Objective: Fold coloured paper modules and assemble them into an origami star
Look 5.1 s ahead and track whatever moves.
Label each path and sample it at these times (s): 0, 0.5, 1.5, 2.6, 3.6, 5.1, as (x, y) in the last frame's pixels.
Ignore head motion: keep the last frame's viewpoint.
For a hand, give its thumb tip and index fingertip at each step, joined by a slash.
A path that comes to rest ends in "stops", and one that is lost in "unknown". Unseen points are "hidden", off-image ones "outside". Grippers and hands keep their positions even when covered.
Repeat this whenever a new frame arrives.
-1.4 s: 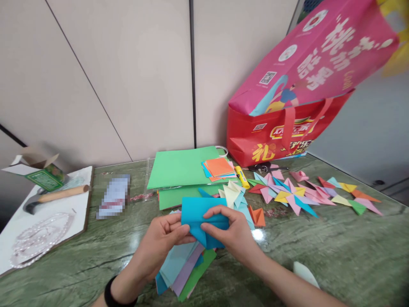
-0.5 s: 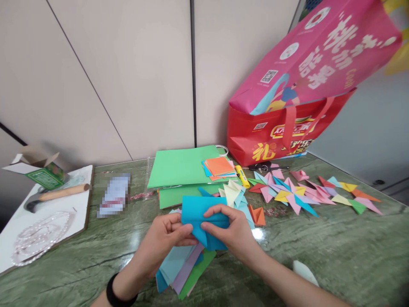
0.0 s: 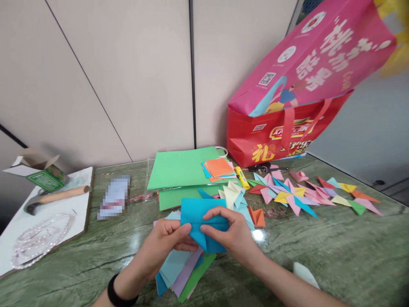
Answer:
bright blue origami paper: (202, 222) (202, 222) (204, 219) (203, 222) (198, 244) (197, 251)
left hand: (196, 226)/(202, 240) (204, 233)/(204, 253) (211, 241)/(210, 257) (193, 221)/(198, 239) (195, 222)/(183, 240) (199, 229)/(188, 241)

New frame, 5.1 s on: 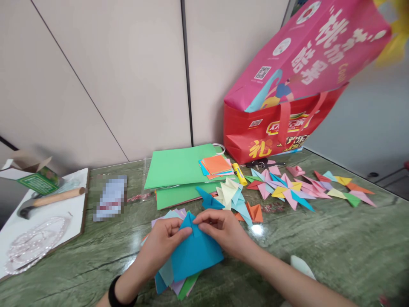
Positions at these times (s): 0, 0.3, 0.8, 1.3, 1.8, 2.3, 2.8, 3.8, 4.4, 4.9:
bright blue origami paper: (195, 250) (194, 249) (194, 250) (195, 254) (194, 255) (198, 265) (201, 270) (194, 255) (192, 249) (202, 273)
left hand: (196, 228)/(186, 241) (196, 228)/(188, 240) (197, 229)/(190, 237) (199, 232)/(188, 245) (201, 233)/(185, 244) (204, 243)/(185, 252) (206, 248)/(187, 256) (198, 231)/(191, 242) (194, 228)/(187, 237) (204, 248)/(184, 255)
right hand: (199, 226)/(193, 226) (197, 231)/(191, 225) (199, 232)/(189, 227) (199, 235)/(188, 230) (200, 235)/(190, 231) (194, 226)/(194, 229) (196, 225)/(201, 233) (194, 225)/(208, 235) (196, 223)/(204, 231) (194, 230)/(199, 237)

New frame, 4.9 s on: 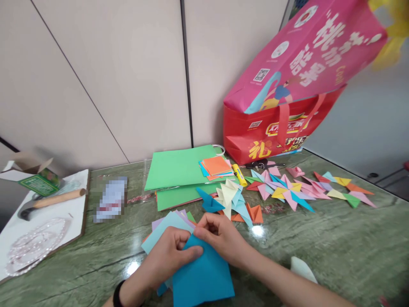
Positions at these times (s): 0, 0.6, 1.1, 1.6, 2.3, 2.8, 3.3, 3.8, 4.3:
bright blue origami paper: (202, 273) (196, 264) (190, 256) (186, 237) (187, 236) (190, 237) (190, 237) (185, 231) (184, 229)
left hand: (204, 247)/(185, 255) (202, 240)/(188, 252) (193, 231)/(189, 241) (186, 220)/(185, 224) (188, 219)/(187, 223) (191, 219)/(192, 227) (192, 223)/(194, 227) (185, 217)/(184, 222) (183, 215)/(183, 220)
right hand: (194, 230)/(199, 237) (194, 229)/(204, 240) (197, 222)/(206, 233) (200, 215)/(205, 226) (198, 220)/(198, 218) (201, 221)/(197, 222) (202, 221)/(195, 223) stops

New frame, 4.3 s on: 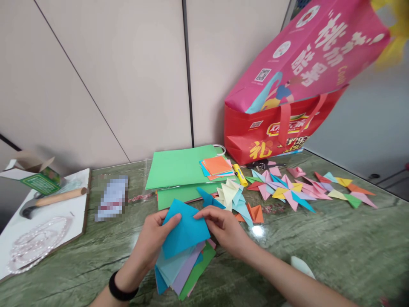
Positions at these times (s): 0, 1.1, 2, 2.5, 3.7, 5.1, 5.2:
bright blue origami paper: (185, 229) (193, 240) (201, 209) (197, 203) (201, 202) (202, 205) (202, 205)
left hand: (184, 215)/(184, 220) (194, 227)/(197, 226) (193, 229)/(191, 210) (191, 230)/(197, 222) (188, 219)/(186, 211) (192, 225)/(192, 221) (193, 225)/(192, 219)
right hand: (205, 219)/(195, 222) (201, 222)/(195, 217) (212, 223)/(202, 228) (205, 225)/(197, 229) (203, 217)/(212, 218) (199, 220)/(206, 223) (199, 220)/(206, 223)

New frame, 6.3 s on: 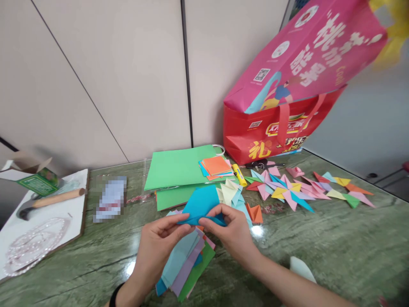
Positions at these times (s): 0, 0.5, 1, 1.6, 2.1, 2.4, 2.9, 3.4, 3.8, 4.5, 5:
bright blue origami paper: (203, 206) (203, 207) (203, 206) (203, 207) (203, 207) (202, 209) (199, 211) (199, 214) (195, 211) (197, 225) (205, 235)
left hand: (192, 227)/(189, 217) (191, 224)/(188, 217) (190, 224)/(188, 218) (193, 226)/(188, 207) (187, 218)/(178, 199) (191, 224)/(190, 211) (193, 227)/(192, 216) (195, 229)/(191, 215) (191, 224)/(187, 212) (191, 233)/(188, 214) (196, 238)/(192, 214)
right hand: (199, 219)/(209, 223) (199, 219)/(209, 223) (201, 218)/(213, 196) (201, 218)/(213, 193) (200, 219)/(212, 195) (199, 220)/(210, 195) (197, 223)/(207, 197) (196, 232)/(204, 200) (199, 226)/(204, 200) (216, 194)/(215, 190) (201, 221)/(199, 215)

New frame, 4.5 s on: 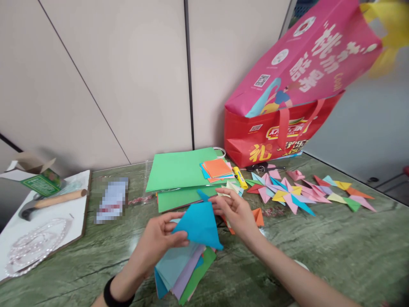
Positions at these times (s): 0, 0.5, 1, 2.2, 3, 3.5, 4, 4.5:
bright blue origami paper: (199, 226) (206, 236) (200, 264) (197, 250) (198, 254) (197, 255) stops
left hand: (193, 233)/(189, 215) (198, 238)/(194, 215) (199, 240)/(178, 255) (197, 227)/(189, 245) (200, 230)/(187, 246) (201, 231)/(191, 250) (204, 239)/(191, 254) (205, 242)/(187, 254)
right hand: (217, 195)/(216, 191) (203, 222)/(201, 216) (197, 233)/(195, 227) (201, 228)/(200, 231) (193, 242)/(198, 230) (197, 235)/(191, 230) (197, 235)/(193, 229) (196, 241)/(192, 231)

